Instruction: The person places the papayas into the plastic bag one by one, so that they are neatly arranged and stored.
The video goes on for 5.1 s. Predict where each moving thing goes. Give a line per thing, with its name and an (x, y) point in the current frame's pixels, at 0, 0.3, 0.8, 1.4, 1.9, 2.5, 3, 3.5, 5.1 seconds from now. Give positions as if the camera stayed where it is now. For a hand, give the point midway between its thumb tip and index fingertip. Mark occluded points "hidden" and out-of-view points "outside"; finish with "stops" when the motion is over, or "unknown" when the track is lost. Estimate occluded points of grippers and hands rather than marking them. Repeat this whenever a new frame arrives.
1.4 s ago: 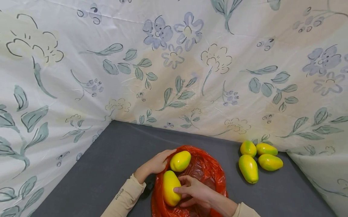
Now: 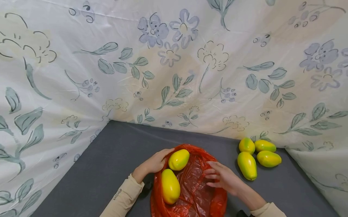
right hand: (210, 163) (219, 158) (235, 150) (246, 148) (254, 148) (263, 150) (267, 152) (269, 155) unknown

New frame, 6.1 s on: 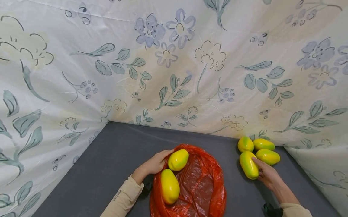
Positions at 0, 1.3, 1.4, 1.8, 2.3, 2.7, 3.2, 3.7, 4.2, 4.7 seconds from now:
large yellow-green papaya: (249, 165) (228, 168) (227, 168) (220, 171) (212, 176) (206, 183) (201, 193) (197, 203) (193, 207) (194, 207)
right hand: (256, 159) (234, 159) (232, 160) (224, 162) (214, 166) (207, 172) (201, 181) (196, 191) (193, 194) (194, 196)

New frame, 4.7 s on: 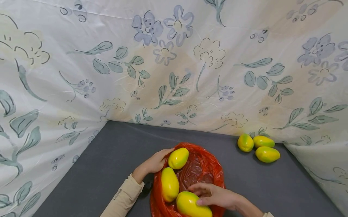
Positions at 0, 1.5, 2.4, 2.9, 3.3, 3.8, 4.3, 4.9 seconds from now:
right hand: (194, 194) (209, 172) (225, 163) (234, 159) (242, 159) (251, 157) (261, 155) (269, 157)

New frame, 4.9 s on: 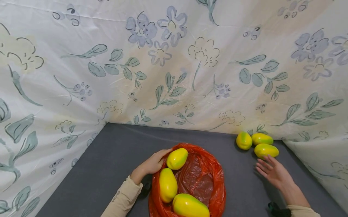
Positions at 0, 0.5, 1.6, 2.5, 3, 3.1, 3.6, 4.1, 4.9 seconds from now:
right hand: (267, 154) (277, 155) (282, 154) (278, 151) (276, 148) (276, 149) (274, 148) (277, 151) (278, 149)

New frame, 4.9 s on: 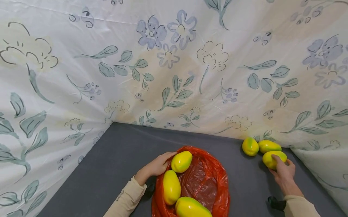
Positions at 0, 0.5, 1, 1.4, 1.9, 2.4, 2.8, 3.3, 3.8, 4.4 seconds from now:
yellow-green papaya: (275, 159) (272, 154) (265, 150) (259, 149) (255, 149) (250, 149) (241, 150) (234, 151) (230, 152) (221, 154)
right hand: (285, 156) (283, 151) (274, 147) (269, 147) (264, 146) (259, 147) (251, 148) (242, 148) (237, 149) (227, 151)

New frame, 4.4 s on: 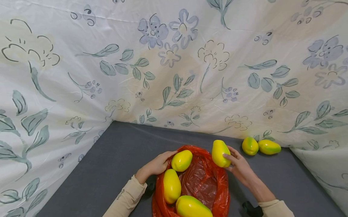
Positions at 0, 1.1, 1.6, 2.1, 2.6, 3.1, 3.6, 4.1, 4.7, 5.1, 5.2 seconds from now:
yellow-green papaya: (221, 154) (209, 160) (205, 162) (202, 164) stops
right hand: (227, 150) (213, 156) (207, 158) (205, 159) (204, 159) (206, 159) (207, 158) (218, 152) (231, 145) (235, 142) (238, 141)

